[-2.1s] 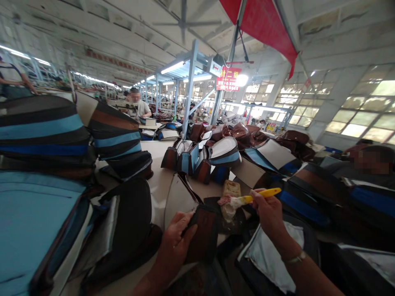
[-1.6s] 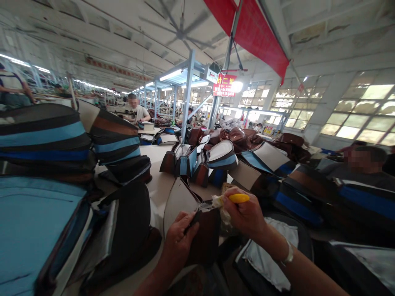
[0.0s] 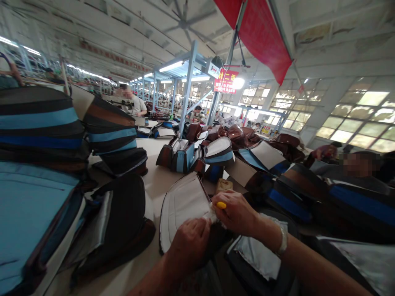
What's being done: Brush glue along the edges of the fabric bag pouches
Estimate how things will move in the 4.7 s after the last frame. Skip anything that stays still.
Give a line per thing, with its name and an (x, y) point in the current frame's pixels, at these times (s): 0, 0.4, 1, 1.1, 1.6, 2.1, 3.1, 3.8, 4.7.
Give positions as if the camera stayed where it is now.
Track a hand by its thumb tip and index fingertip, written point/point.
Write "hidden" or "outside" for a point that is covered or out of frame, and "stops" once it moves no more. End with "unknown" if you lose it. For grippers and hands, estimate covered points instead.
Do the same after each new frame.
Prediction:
yellow-handled glue brush: (218, 208) (238, 209) (196, 232) (197, 228) (212, 188) (261, 193) (235, 218) (232, 204) (212, 197)
fabric pouch with brown and royal blue ends: (188, 214) (193, 224) (184, 222) (183, 226) (190, 229) (194, 225) (188, 216) (186, 222) (186, 222)
left hand: (207, 231)/(212, 224) (179, 215)/(183, 207) (172, 223)/(171, 208) (170, 218)/(174, 209) (176, 213)/(182, 207) (178, 196)/(184, 193) (199, 265)/(189, 227) (194, 224)/(198, 218) (196, 226)/(201, 225)
right hand: (217, 204)/(217, 207) (245, 199)/(241, 206) (208, 217)/(203, 224) (211, 211)/(207, 218) (207, 183)/(204, 189) (263, 187)/(259, 189) (241, 208)/(238, 217) (226, 200)/(228, 199) (209, 193)/(214, 201)

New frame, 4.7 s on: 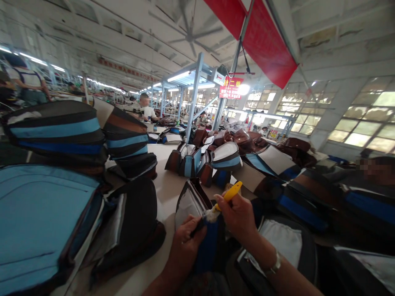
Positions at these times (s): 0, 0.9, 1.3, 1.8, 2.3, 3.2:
yellow-handled glue brush: (223, 200) (238, 196) (227, 195) (224, 207) (245, 210) (218, 205)
fabric pouch with brown and royal blue ends: (199, 224) (203, 226) (199, 223) (199, 225) (200, 225) (188, 229)
left hand: (208, 227)/(213, 227) (212, 228)/(213, 234) (213, 233)/(215, 233) (218, 238)/(219, 242) (199, 227)/(200, 226) (186, 225)/(190, 223)
right hand: (221, 195)/(226, 203) (228, 191)/(230, 196) (224, 192)/(228, 199) (218, 203)/(227, 210) (241, 198)/(242, 207) (218, 195)/(218, 199)

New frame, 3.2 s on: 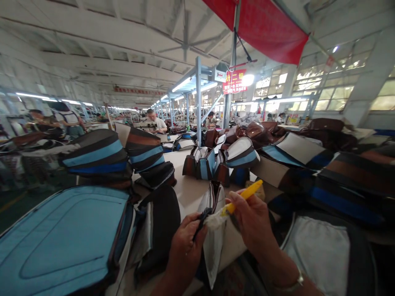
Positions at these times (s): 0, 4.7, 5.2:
yellow-handled glue brush: (233, 205) (261, 202) (263, 213)
fabric pouch with brown and royal blue ends: (209, 230) (221, 148) (221, 148)
black pouch with light blue stripe: (157, 226) (157, 226) (194, 209)
right hand: (231, 194)/(233, 199) (254, 199)/(257, 203) (257, 209)/(258, 210)

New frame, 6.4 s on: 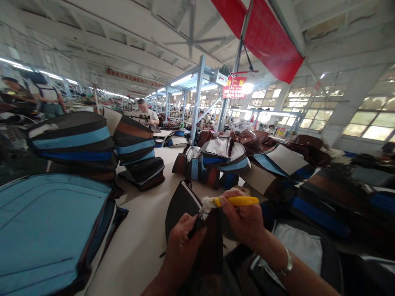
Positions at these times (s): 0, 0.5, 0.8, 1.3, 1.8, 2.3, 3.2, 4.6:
yellow-handled glue brush: (228, 201) (240, 214) (256, 206) (243, 209) (231, 214) (218, 237) (195, 210) hidden
black pouch with light blue stripe: (193, 226) (194, 228) (195, 228) (192, 226) (191, 226) (190, 232) (186, 240) (181, 234)
left hand: (206, 226)/(207, 232) (206, 226)/(209, 229) (206, 229)/(209, 225) (211, 234)/(213, 234) (209, 236)/(213, 237) (171, 223)/(169, 224) (174, 220)/(178, 226) (160, 231)/(161, 216)
right hand: (224, 200)/(223, 205) (237, 209)/(235, 210) (251, 201)/(248, 203) (232, 209)/(235, 215) (225, 211)/(228, 218) (222, 220)/(219, 229) (193, 210)/(190, 209) unknown

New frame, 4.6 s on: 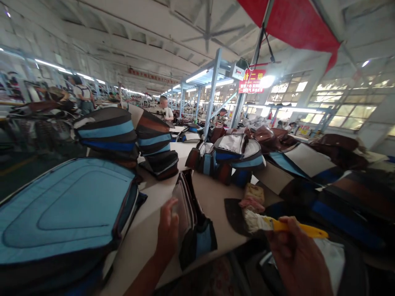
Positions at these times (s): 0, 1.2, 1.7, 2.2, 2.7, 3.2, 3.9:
yellow-handled glue brush: hidden (223, 198) (240, 198) (238, 188) (211, 199) (242, 183) (197, 238)
left hand: (176, 213)/(176, 201) (204, 233)/(201, 242) (200, 227)/(202, 235) (203, 228)/(207, 222) (211, 232)/(213, 241) (192, 215)/(193, 213) (179, 220)/(176, 208)

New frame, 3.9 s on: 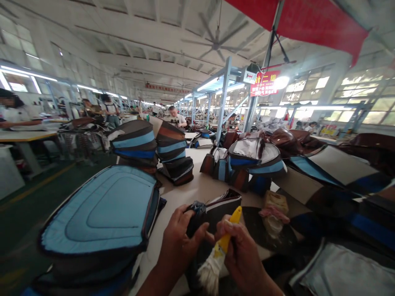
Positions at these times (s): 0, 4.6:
yellow-handled glue brush: (223, 244) (372, 245)
black pouch with light blue stripe: (213, 226) (289, 153)
right hand: (227, 224)/(227, 234) (361, 235)/(353, 234)

